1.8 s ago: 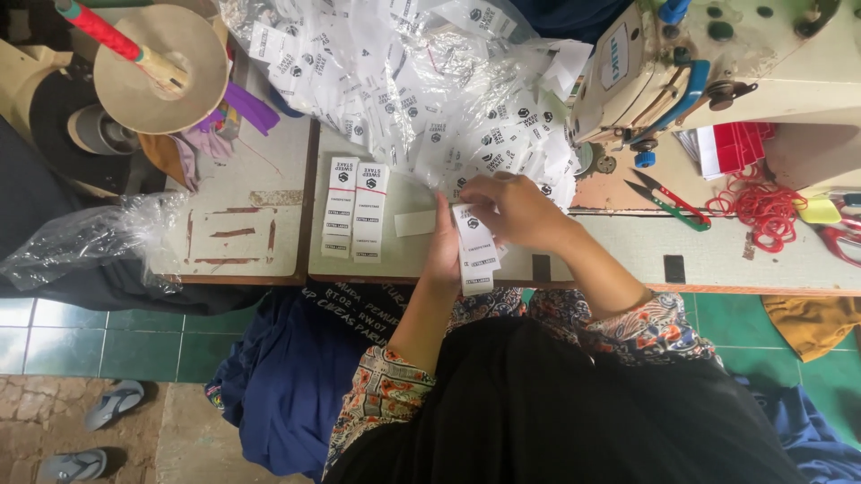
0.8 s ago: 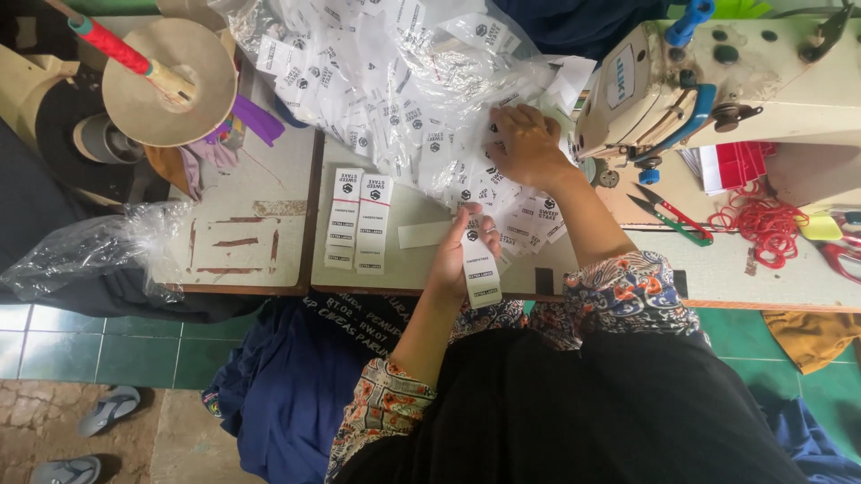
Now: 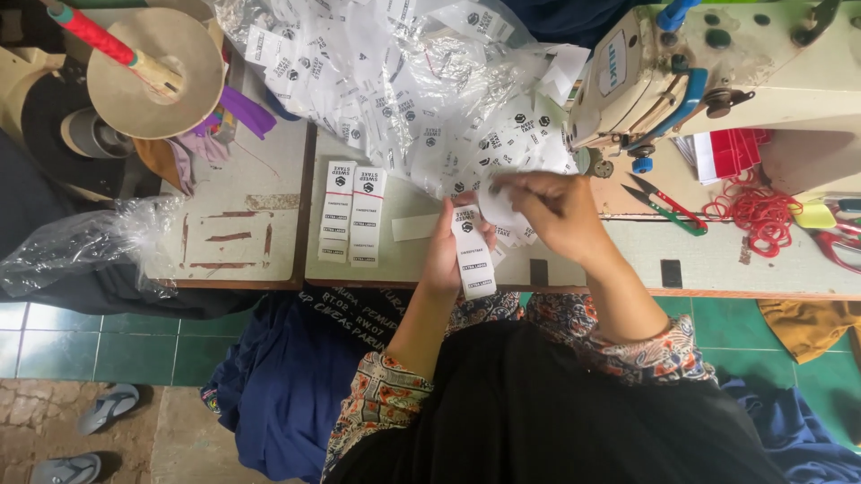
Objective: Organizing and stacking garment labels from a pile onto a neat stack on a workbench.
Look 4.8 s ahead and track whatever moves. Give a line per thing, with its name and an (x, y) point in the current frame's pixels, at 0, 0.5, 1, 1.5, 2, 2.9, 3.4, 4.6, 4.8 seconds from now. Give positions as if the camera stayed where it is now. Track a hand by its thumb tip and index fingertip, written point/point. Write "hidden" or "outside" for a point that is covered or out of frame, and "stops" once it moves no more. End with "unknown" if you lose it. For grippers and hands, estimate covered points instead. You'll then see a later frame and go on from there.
white printed garment label: (500, 206) (469, 241) hidden hidden hidden hidden hidden hidden hidden
white printed garment label: hidden hidden hidden hidden (492, 229) (471, 247) hidden hidden hidden
right hand: (515, 187)/(494, 186) (471, 223)/(462, 194) (515, 164)/(514, 147) (502, 151)/(497, 148) (503, 208)/(482, 201) (477, 233)/(485, 211) (467, 265)/(466, 239) (520, 332)/(515, 333) (492, 180)/(489, 172)

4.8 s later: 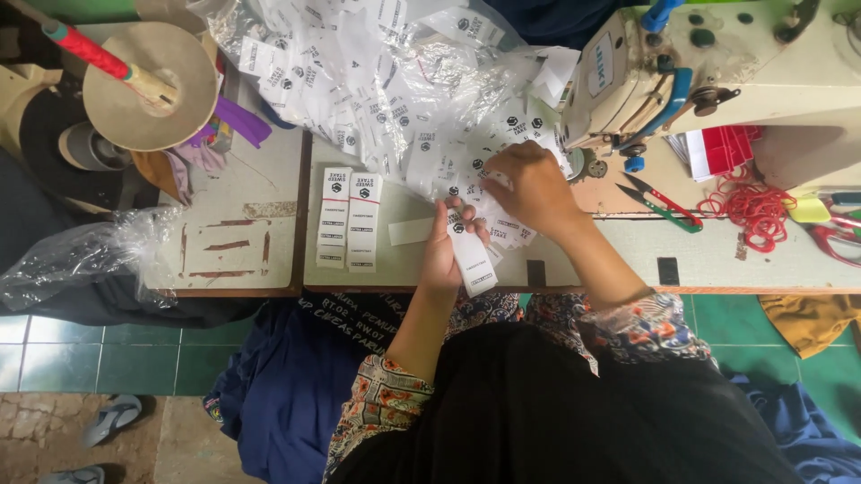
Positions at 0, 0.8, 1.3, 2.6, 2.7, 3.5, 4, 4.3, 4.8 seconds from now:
white printed garment label: hidden (483, 167) (481, 265) hidden hidden hidden hidden hidden hidden
left hand: (439, 203)/(457, 205) (442, 202)/(460, 204) (438, 207)/(460, 205) (444, 204)/(460, 202) (443, 204)/(459, 202) (432, 192)/(478, 185) (460, 204)/(481, 203) (460, 209)/(469, 212) (461, 210)/(470, 211)
right hand: (487, 180)/(484, 171) (510, 187)/(495, 171) (467, 224)/(460, 223) (506, 176)/(511, 160) (507, 169)/(511, 160) (461, 212)/(450, 209) (460, 212)/(462, 211) (500, 163)/(509, 155) (498, 160)/(504, 158)

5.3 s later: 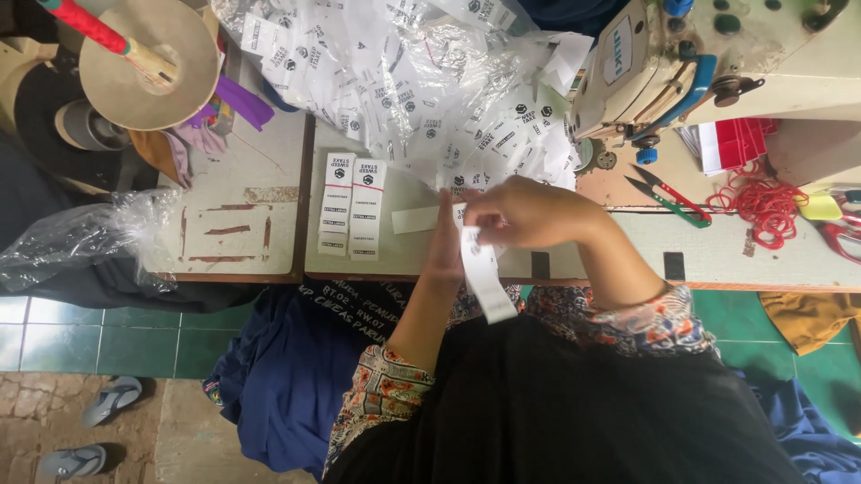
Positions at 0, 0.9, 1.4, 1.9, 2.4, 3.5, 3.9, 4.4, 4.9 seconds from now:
stack of white garment labels: (471, 249) (472, 254) (472, 257) (475, 249) (471, 250) (467, 231) (469, 233) (474, 245) (476, 246)
white printed garment label: hidden hidden hidden (458, 173) (469, 242) (467, 228) hidden hidden hidden
left hand: (446, 194)/(485, 201) (463, 200)/(477, 195) (464, 206)/(475, 203) (452, 196)/(466, 191) (441, 194)/(462, 186) (428, 190)/(449, 187) (441, 198)/(449, 183) (447, 196)/(459, 189) (450, 197)/(462, 190)
right hand: (483, 233)/(463, 233) (481, 193)/(466, 187) (471, 191)/(471, 188) (466, 169)/(470, 179) (473, 213)/(478, 215) (473, 270)/(472, 222) (470, 259)/(461, 231) (470, 192)/(469, 171) (531, 176)/(518, 176)

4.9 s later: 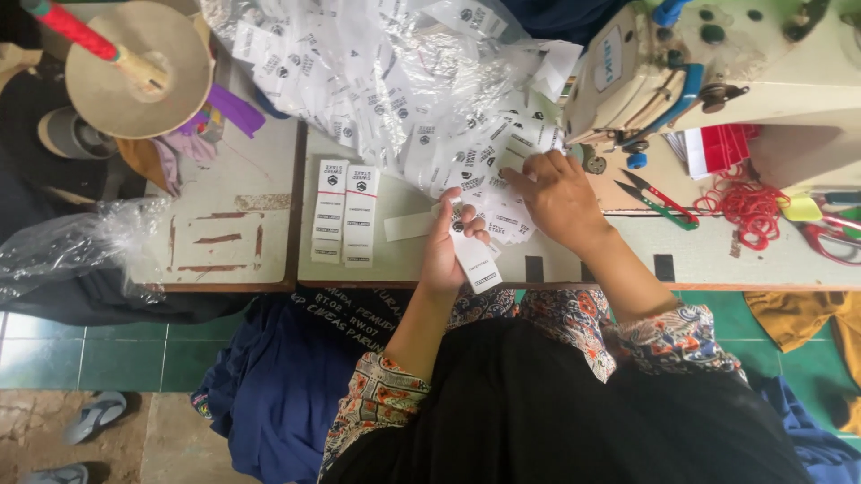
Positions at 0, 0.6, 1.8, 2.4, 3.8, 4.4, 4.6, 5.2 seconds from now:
right hand: (526, 182)/(513, 182) (511, 172)/(486, 176) (469, 232)/(460, 198) (484, 272)/(464, 241) (477, 216)/(464, 214) (493, 177)/(482, 158) (514, 189)/(505, 168) (507, 179)/(500, 178)

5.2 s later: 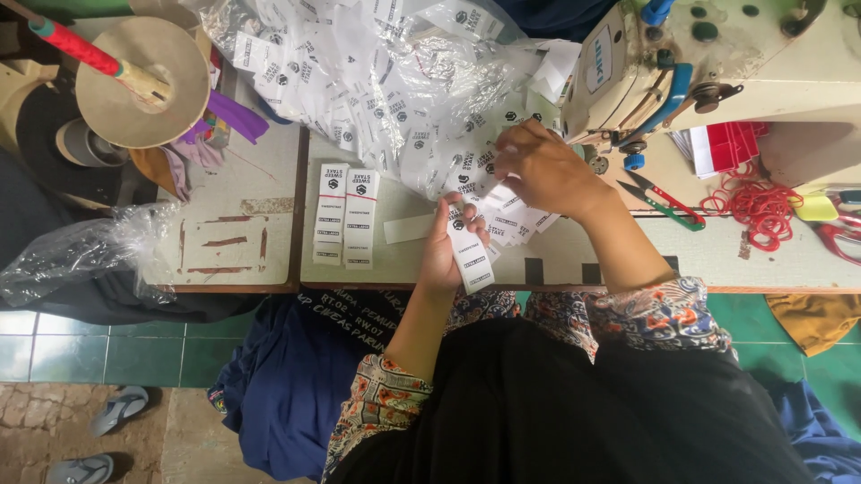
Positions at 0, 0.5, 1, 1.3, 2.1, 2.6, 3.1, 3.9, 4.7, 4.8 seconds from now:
white printed garment label: (495, 200) (460, 238) hidden hidden hidden hidden hidden hidden hidden hidden
white printed garment label: hidden hidden hidden hidden hidden (529, 191) (461, 234) hidden hidden hidden
left hand: (442, 202)/(459, 200) (411, 205)/(453, 189) (448, 204)/(458, 194) (436, 204)/(456, 201) (433, 204)/(454, 201) (436, 202)/(455, 200) (417, 196)/(461, 188) (437, 203)/(452, 190) (433, 201)/(460, 199) (428, 201)/(461, 199)
right hand: (504, 181)/(497, 180) (463, 233)/(468, 210) (519, 177)/(511, 148) (518, 167)/(514, 165) (506, 183)/(518, 180) (510, 188)/(517, 189) (474, 226)/(470, 231) (472, 186)/(470, 164) (514, 156)/(500, 160) (505, 191)/(478, 188)

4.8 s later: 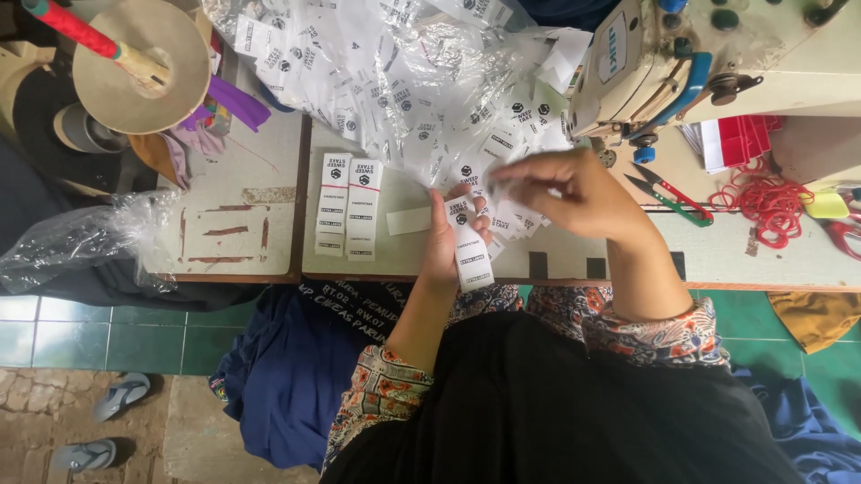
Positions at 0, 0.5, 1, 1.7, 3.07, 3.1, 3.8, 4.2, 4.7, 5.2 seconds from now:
white printed garment label: (499, 192) (472, 243) hidden hidden hidden hidden hidden hidden hidden hidden
white printed garment label: hidden hidden hidden hidden (496, 178) (494, 177) (489, 248) (469, 248) hidden hidden
white printed garment label: hidden hidden hidden hidden hidden hidden hidden hidden (528, 170) (501, 197)
left hand: (434, 193)/(467, 191) (434, 184)/(486, 186) (446, 197)/(458, 190) (439, 196)/(450, 200) (465, 198)/(483, 197) (464, 198)/(482, 197) (440, 192)/(464, 182) (449, 193)/(470, 186) (441, 195)/(457, 198) (447, 196)/(465, 195)
right hand: (515, 184)/(486, 180) (476, 203)/(455, 195) (515, 145)/(511, 143) (470, 184)/(486, 179) (516, 144)/(510, 142) (513, 144)/(509, 140) (471, 203)/(460, 204) (457, 200)/(450, 197) (521, 176)/(542, 155) (539, 194)/(520, 203)

